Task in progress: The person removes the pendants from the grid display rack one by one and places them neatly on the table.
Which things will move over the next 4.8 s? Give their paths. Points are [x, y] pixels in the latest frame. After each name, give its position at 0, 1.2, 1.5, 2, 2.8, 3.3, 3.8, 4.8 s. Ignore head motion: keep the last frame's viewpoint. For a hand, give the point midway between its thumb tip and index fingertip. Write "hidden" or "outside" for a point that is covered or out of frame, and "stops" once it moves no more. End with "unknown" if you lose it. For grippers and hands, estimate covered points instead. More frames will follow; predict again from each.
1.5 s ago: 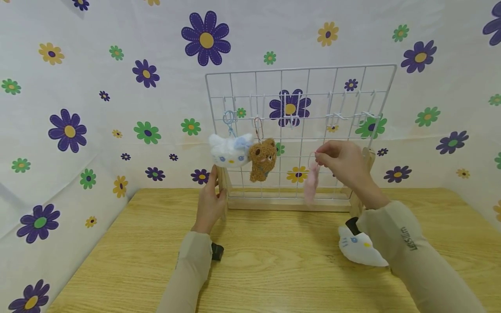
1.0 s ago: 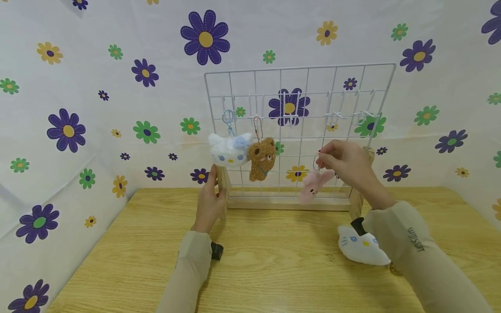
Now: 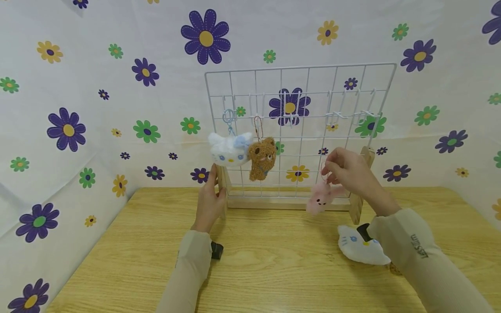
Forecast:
pink bunny plush pendant: [320, 199] [312, 206] [325, 212] [325, 229] [328, 245] [327, 248] [325, 246] [321, 245]
right hand: [324, 164] [327, 171] [329, 172] [320, 185] [314, 200] [312, 209] [312, 218] [308, 167]

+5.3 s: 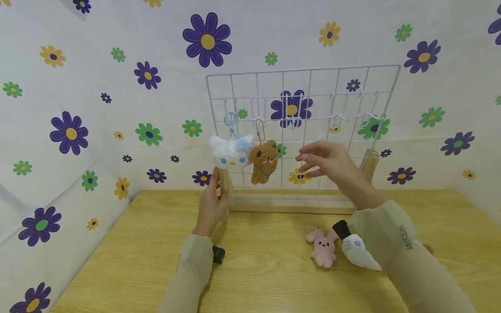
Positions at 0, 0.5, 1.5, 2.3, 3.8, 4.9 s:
brown teddy bear plush pendant: [264, 162] [264, 162] [264, 162] [263, 163] [261, 180] [275, 195]
right hand: [300, 153] [292, 145] [273, 134] [263, 132] [261, 137] [275, 155]

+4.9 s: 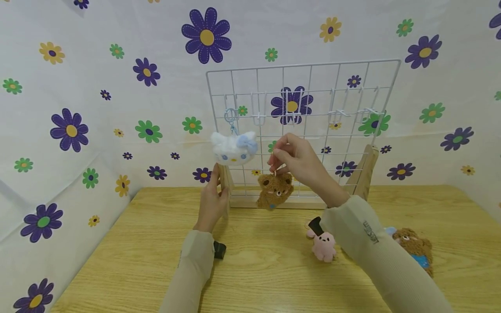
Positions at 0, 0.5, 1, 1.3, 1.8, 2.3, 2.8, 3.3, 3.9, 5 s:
brown teddy bear plush pendant: [275, 191] [283, 197] [288, 204] [290, 207] [295, 217] [299, 228] [303, 241] [302, 245] [296, 246] [289, 247]
right hand: [275, 152] [283, 160] [288, 165] [290, 169] [293, 176] [294, 183] [294, 195] [291, 198] [284, 204] [282, 182]

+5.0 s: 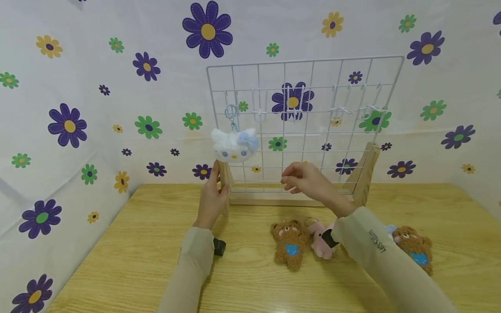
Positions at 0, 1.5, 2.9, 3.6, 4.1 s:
right hand: [283, 179] [262, 134] [243, 121] [238, 116] [234, 115]

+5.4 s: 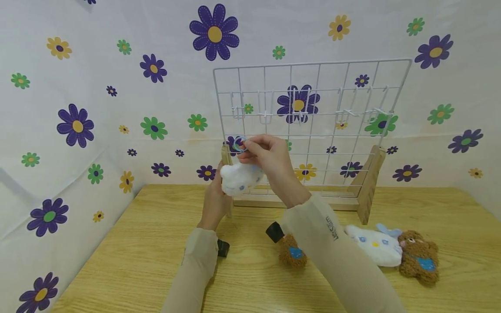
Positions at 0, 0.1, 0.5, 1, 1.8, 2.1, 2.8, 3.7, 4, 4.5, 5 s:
white Hello Kitty plush pendant: [241, 178] [243, 179] [248, 182] [250, 186] [258, 190] [259, 191] [266, 190] [264, 209] [263, 215] [261, 227] [259, 238]
right hand: [246, 144] [247, 146] [251, 151] [253, 152] [261, 155] [263, 157] [268, 159] [266, 172] [264, 177] [260, 189] [257, 199]

